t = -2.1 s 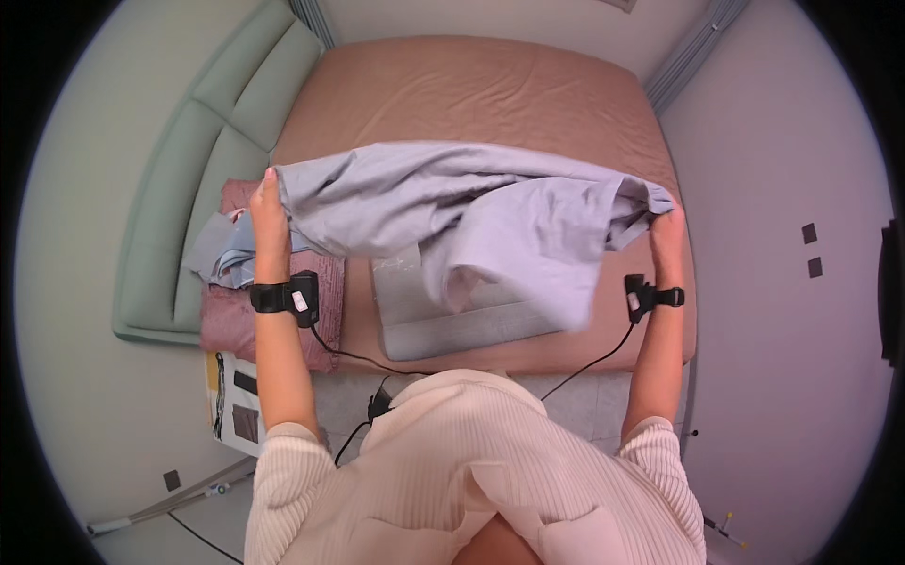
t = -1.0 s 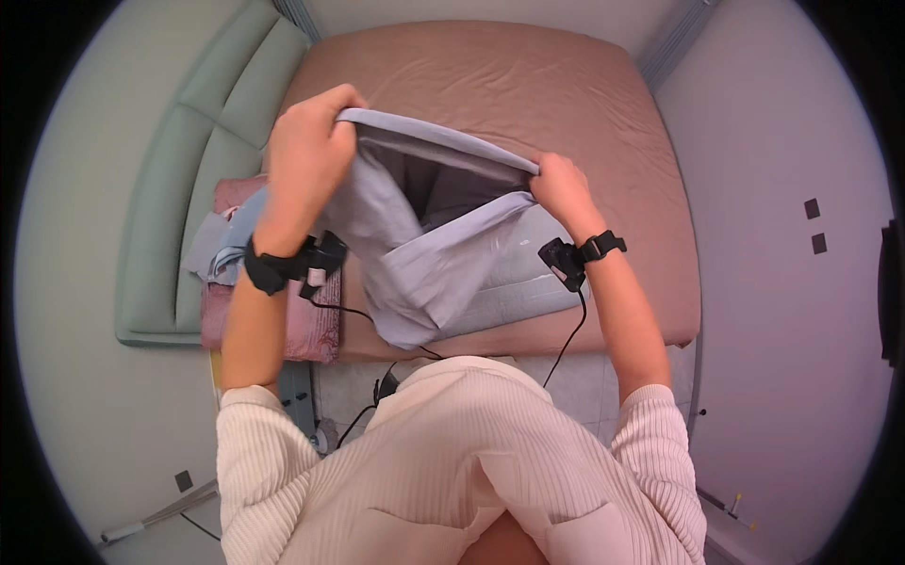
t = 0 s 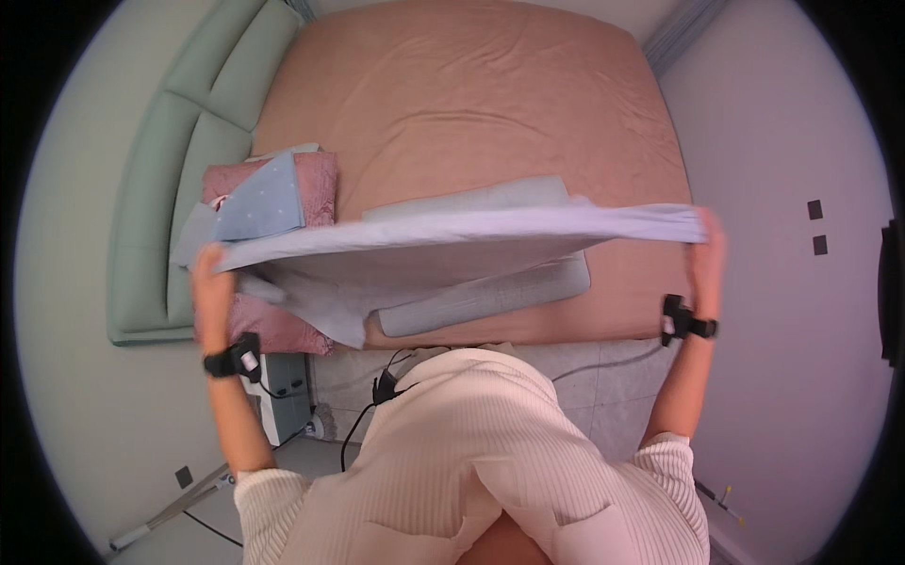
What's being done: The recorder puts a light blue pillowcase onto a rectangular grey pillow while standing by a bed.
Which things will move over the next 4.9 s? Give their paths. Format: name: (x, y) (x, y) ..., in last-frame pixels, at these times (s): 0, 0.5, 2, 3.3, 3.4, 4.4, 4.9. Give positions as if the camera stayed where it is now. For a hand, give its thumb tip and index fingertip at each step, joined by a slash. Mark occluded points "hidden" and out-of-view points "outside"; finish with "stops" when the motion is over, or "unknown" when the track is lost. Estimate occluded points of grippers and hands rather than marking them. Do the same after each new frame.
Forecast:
light blue pillowcase: (438, 247) (474, 274) (483, 197) (476, 216) (476, 216) (476, 216) (460, 235)
left hand: (222, 263)/(224, 255) (281, 275)/(272, 277) (217, 146)/(230, 156) (382, 158)/(417, 149) (380, 160)/(420, 148) (367, 251)/(392, 245) (422, 250)/(427, 247)
right hand: (689, 232)/(685, 216) (663, 283)/(659, 269) (727, 178)/(714, 172) (557, 149)/(526, 148) (559, 154)/(523, 149) (483, 224)/(467, 226) (400, 230)/(403, 222)

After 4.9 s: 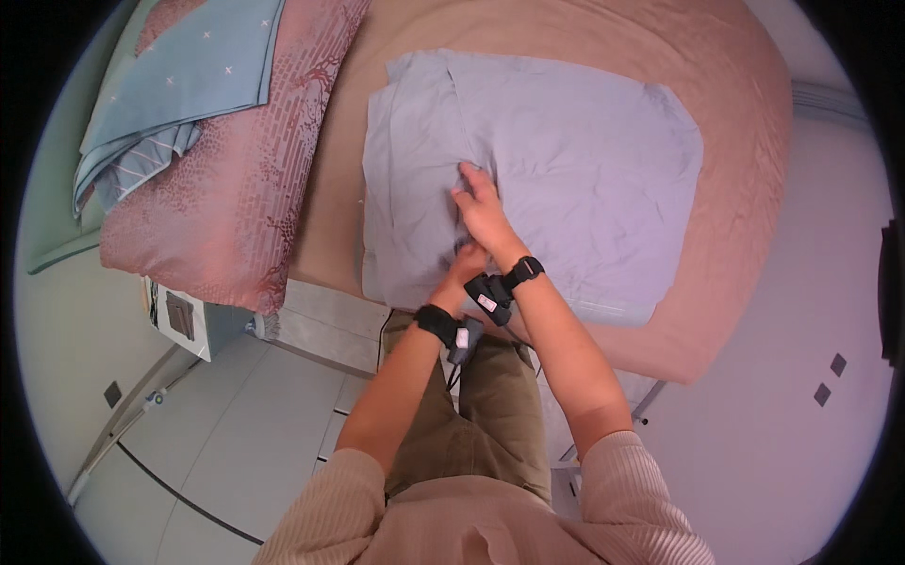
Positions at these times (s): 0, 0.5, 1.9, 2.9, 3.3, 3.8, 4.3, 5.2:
light blue pillowcase: (530, 184) (545, 173) (536, 158) (560, 169) (632, 240) (742, 152) (608, 156) (599, 174)
rectangular grey pillow: (546, 351) (546, 351) (546, 351) (570, 248) (698, 360) (827, 365) (632, 278) (664, 254)
left hand: (499, 247)/(505, 235) (520, 197)/(529, 177) (467, 132)/(472, 120) (457, 176)/(452, 189) (638, 294)/(598, 282) (863, 336)/(811, 274) (555, 335)/(556, 335) (574, 188)/(579, 185)
right hand: (466, 186)/(474, 164) (527, 161)/(537, 137) (589, 145)/(594, 131) (677, 268)/(673, 269) (763, 370)/(756, 367) (845, 397)/(839, 390) (720, 238)/(729, 236) (642, 249)/(632, 249)

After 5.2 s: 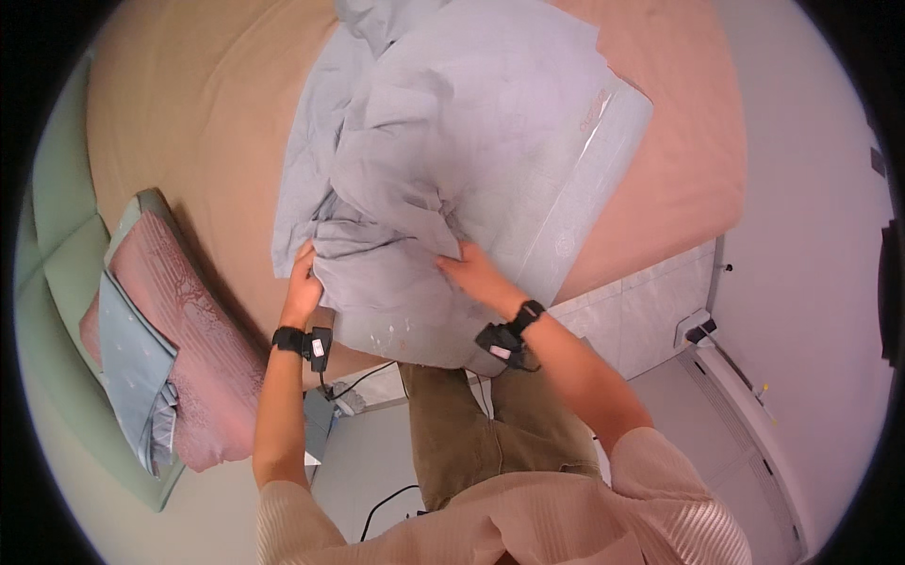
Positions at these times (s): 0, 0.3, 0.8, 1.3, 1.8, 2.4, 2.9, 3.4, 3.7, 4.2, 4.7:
light blue pillowcase: (424, 134) (448, 130) (493, 65) outside outside stops
rectangular grey pillow: (530, 233) (530, 233) (530, 233) (530, 233) (558, 177) (373, 228) (308, 323) (341, 419) (244, 525) (229, 416) (267, 341)
left hand: (326, 264)/(331, 252) (350, 261)/(353, 252) (435, 14)/(432, 9) unknown
right hand: (442, 256)/(446, 251) (530, 224)/(519, 229) (708, 80)/(694, 88) unknown

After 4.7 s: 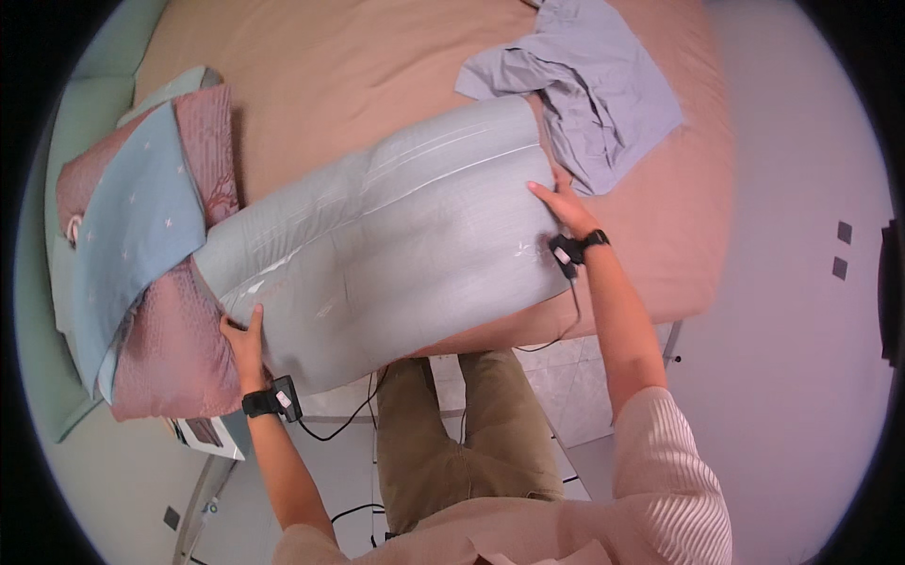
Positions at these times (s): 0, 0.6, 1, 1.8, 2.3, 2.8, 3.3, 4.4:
light blue pillowcase: (591, 85) (591, 85) (591, 85) (599, 85) (587, 77) outside (551, 105) outside
rectangular grey pillow: (396, 247) (514, 226) (528, 218) (528, 215) (524, 208) (512, 229) (551, 221) (521, 191)
left hand: (255, 308)/(230, 311) (472, 357)/(472, 363) (496, 144)/(487, 169) (614, 35)/(607, 34) (548, 5)/(542, 13) unknown
right hand: (532, 184)/(542, 172) (617, 94)/(622, 99) (640, 111)/(648, 118) (665, 123)/(677, 134) (667, 107)/(675, 120) (675, 103)/(682, 107) (708, 186)/(708, 161) unknown

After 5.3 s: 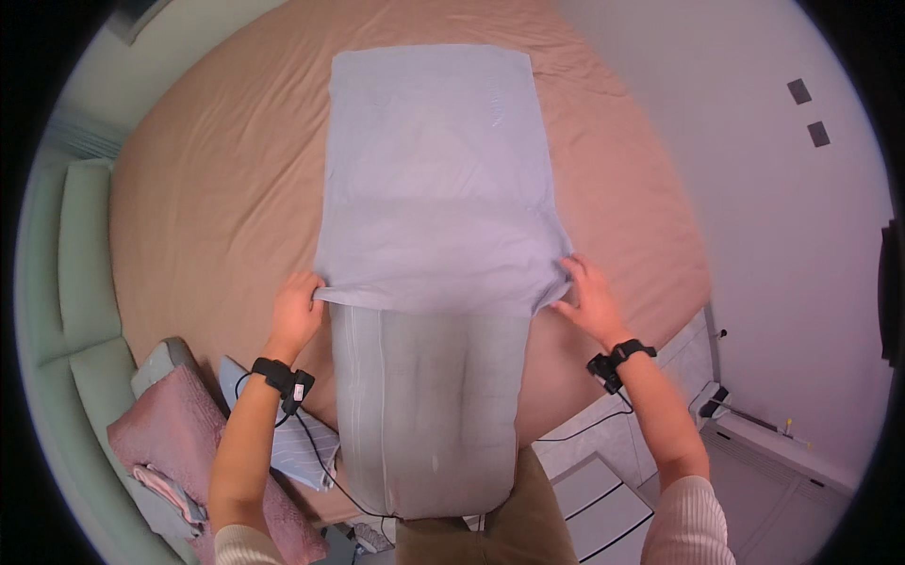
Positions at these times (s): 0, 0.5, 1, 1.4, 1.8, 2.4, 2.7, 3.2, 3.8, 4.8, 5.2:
light blue pillowcase: (438, 184) (430, 136) (436, 106) (429, 113) (434, 118) (436, 141) (461, 131) (480, 123) (463, 117) (402, 122) (411, 123)
rectangular grey pillow: (428, 388) (428, 388) (428, 388) (428, 388) (419, 227) (420, 252) (468, 233) (498, 211) (455, 237) (383, 265) (391, 260)
left hand: (317, 294)/(321, 284) (308, 128)/(298, 124) (401, 145)/(398, 128) (389, 160)/(382, 169) (389, 175)/(389, 175) (452, 200)/(428, 202) (470, 187)/(452, 191) (488, 165)/(470, 171) (405, 149)/(402, 153) (318, 207)/(326, 202) (344, 152)/(344, 145)
right hand: (572, 285)/(572, 271) (565, 127)/(568, 126) (475, 135)/(467, 115) (461, 163)/(471, 165) (484, 173)/(485, 179) (495, 173)/(499, 169) (522, 192)/(514, 185) (537, 229)/(531, 223) (476, 165)/(472, 147) (372, 188)/(386, 177) (365, 195)/(382, 176)

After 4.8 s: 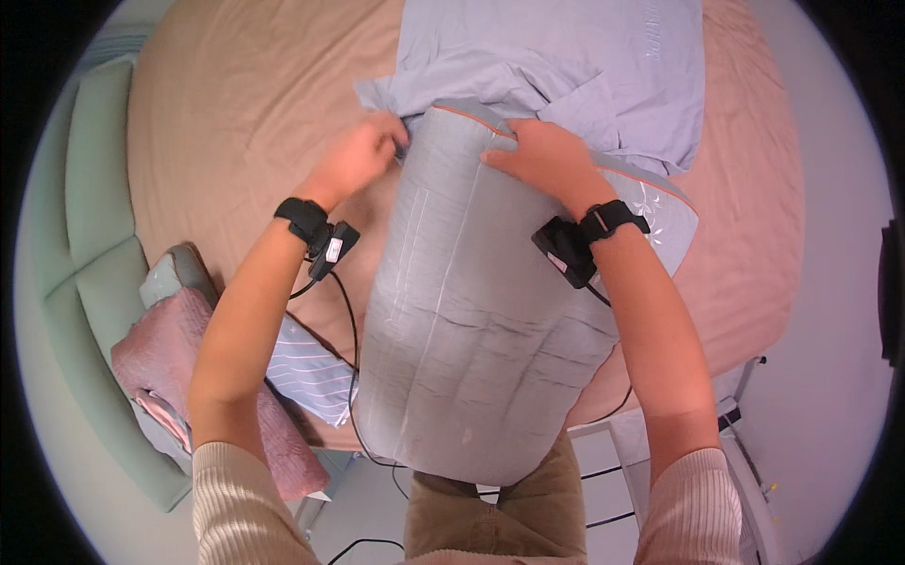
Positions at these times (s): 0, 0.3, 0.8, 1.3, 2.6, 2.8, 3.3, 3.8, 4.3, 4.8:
light blue pillowcase: (552, 56) (560, 62) (587, 78) (611, 105) (710, 155) (713, 156) (722, 174) (730, 177) (745, 181) (767, 172)
rectangular grey pillow: (495, 290) (511, 286) (558, 291) (566, 305) (652, 331) (661, 327) (664, 351) (672, 356) (704, 358) (747, 344)
left hand: (389, 163)/(402, 156) (442, 80)/(442, 68) (461, 203)/(453, 200) (574, 179)/(581, 162) (715, 265)/(738, 236) (707, 245)/(727, 228) (735, 267)/(742, 258) (733, 256)/(730, 242) (750, 248)/(739, 235) (759, 216)/(752, 208)
right hand: (494, 155)/(515, 138) (477, 161)/(506, 133) (519, 124)/(532, 100) (646, 190)/(645, 179) (718, 263)/(724, 252) (715, 281)/(715, 276) (710, 294)/(711, 270) (722, 301)/(724, 280) (713, 299)/(747, 265) (746, 293)/(745, 259)

